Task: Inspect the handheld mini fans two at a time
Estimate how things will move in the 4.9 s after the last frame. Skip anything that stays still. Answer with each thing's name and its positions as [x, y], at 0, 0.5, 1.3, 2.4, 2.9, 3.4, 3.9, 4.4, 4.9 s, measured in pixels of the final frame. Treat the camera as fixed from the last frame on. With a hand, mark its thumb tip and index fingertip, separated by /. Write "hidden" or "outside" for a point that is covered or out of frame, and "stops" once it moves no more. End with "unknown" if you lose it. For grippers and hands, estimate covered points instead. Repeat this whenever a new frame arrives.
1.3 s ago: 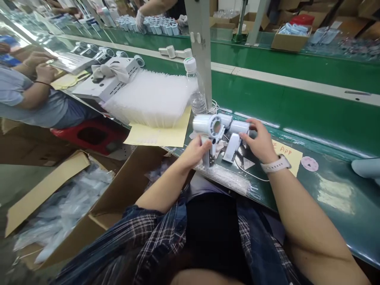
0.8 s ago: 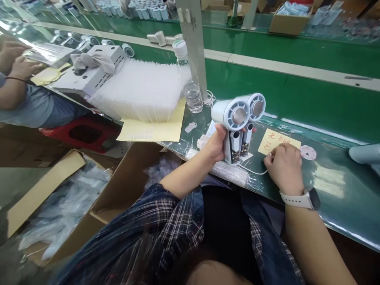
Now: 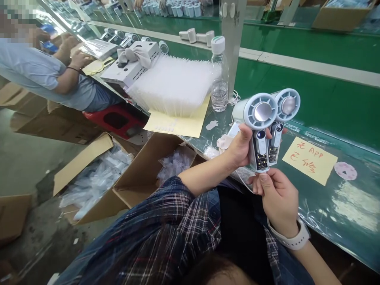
light blue mini fan: [258, 127] [250, 133] [195, 133] [222, 136] [264, 130] [289, 150] [287, 148] [281, 143] [274, 141]
light blue mini fan: [281, 120] [277, 122] [215, 124] [250, 138] [354, 177] [345, 176] [334, 171] [327, 166] [326, 172]
white charging cable: [245, 182] [250, 181] hidden [256, 135] stops
pale wiping cloth: [224, 142] [224, 142] [231, 148] [281, 113] [274, 126] stops
left hand: [239, 117]/[265, 140] [225, 125]/[258, 144] [180, 123]/[208, 137] [207, 129]/[233, 150] [263, 129]/[277, 137] [299, 155]/[289, 156] [295, 180]/[281, 159] [287, 173]/[277, 149] [284, 160]/[271, 147]
right hand: [262, 170]/[259, 184] [268, 168]/[265, 177] [238, 140]/[235, 146] [276, 115]/[291, 102] [302, 186]/[318, 179] [313, 187]/[311, 181] [312, 188]/[305, 179] [308, 184]/[301, 173] [313, 184]/[302, 177]

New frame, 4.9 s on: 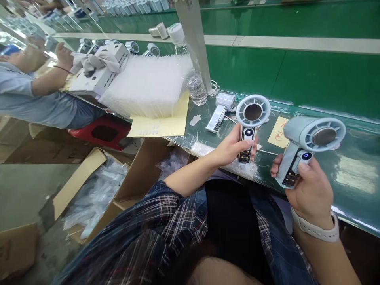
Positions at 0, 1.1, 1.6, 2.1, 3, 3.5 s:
light blue mini fan: [251, 125] [257, 136] [266, 139] [258, 140] [269, 143] [265, 162]
light blue mini fan: [306, 146] [300, 145] [304, 151] [302, 155] [305, 154] [309, 179]
left hand: [260, 143]/[251, 132] [267, 144]/[250, 137] [257, 141]/[251, 138] [266, 150]/[262, 142] [264, 153]/[268, 142] [265, 162]/[273, 151]
right hand: [294, 161]/[285, 156] [311, 154]/[285, 150] [307, 156]/[286, 149] [310, 152]/[285, 156] [302, 152]/[297, 144] [269, 178]/[301, 152]

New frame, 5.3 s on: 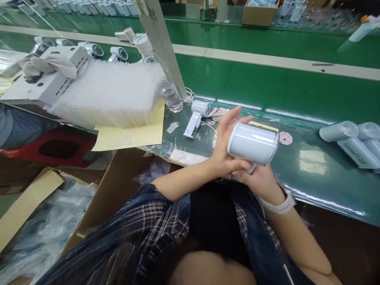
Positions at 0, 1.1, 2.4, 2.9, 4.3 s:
light blue mini fan: [252, 146] [304, 129] stops
light blue mini fan: [197, 117] [207, 116] [240, 148] [240, 148] [288, 168]
white charging cable: [210, 127] [188, 128] [205, 129] stops
left hand: [247, 171]/[244, 113] [226, 137]/[218, 121] [244, 179]/[239, 154] [243, 176]/[241, 154] [235, 178]/[239, 156]

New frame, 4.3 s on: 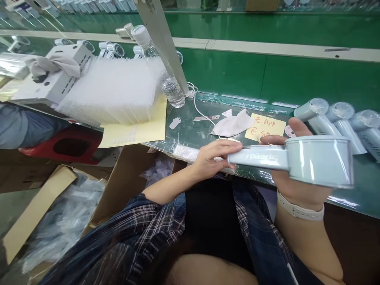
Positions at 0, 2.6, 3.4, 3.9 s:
light blue mini fan: [297, 160] [293, 120] [200, 145] [228, 129]
bubble wrap bag: hidden [152, 110] [150, 130] [198, 84]
left hand: [239, 172]/[242, 148] [168, 98]/[167, 96] [208, 131]/[216, 119] [222, 123]/[238, 111]

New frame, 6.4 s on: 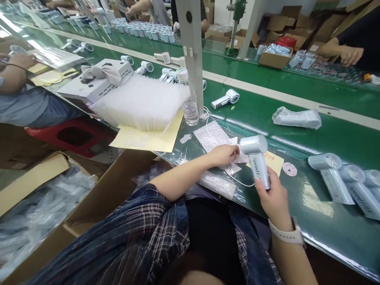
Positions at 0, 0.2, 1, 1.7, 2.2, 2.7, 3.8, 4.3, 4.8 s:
light blue mini fan: [256, 157] [239, 158] [254, 163] [281, 100] [283, 111] stops
light blue mini fan: [330, 174] [330, 174] [330, 174] [330, 174] [330, 174] [330, 174] [330, 174] [325, 171] [245, 169]
light blue mini fan: [226, 99] [226, 99] [226, 99] [226, 99] [226, 99] [245, 102] [215, 142] stops
light blue mini fan: hidden hidden [206, 85] [206, 85] [206, 85] [214, 89] [204, 135] stops
bubble wrap bag: [214, 140] [204, 146] [227, 130] [281, 100] [283, 111] stops
bubble wrap bag: hidden hidden hidden hidden hidden hidden hidden [219, 131] [233, 135]
left hand: [235, 158]/[236, 157] [227, 141]/[233, 141] [248, 155]/[266, 152] [168, 128]/[165, 126] [240, 119]/[241, 117] [228, 102]/[223, 97] [170, 130]/[166, 131] [233, 156]/[236, 156] [239, 158]/[244, 153]
right hand: [258, 177]/[261, 168] [243, 175]/[244, 166] [257, 168]/[249, 168] [278, 113]/[280, 114] unknown

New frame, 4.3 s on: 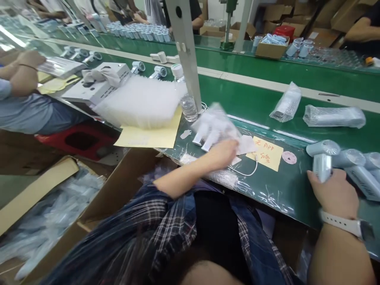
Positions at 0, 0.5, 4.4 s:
light blue mini fan: [323, 158] [244, 160] hidden
bubble wrap bag: [217, 125] [230, 129] hidden
left hand: [231, 149]/[234, 149] [237, 151]/[242, 145] unknown
right hand: [306, 169]/[321, 169] [244, 179]/[251, 172] unknown

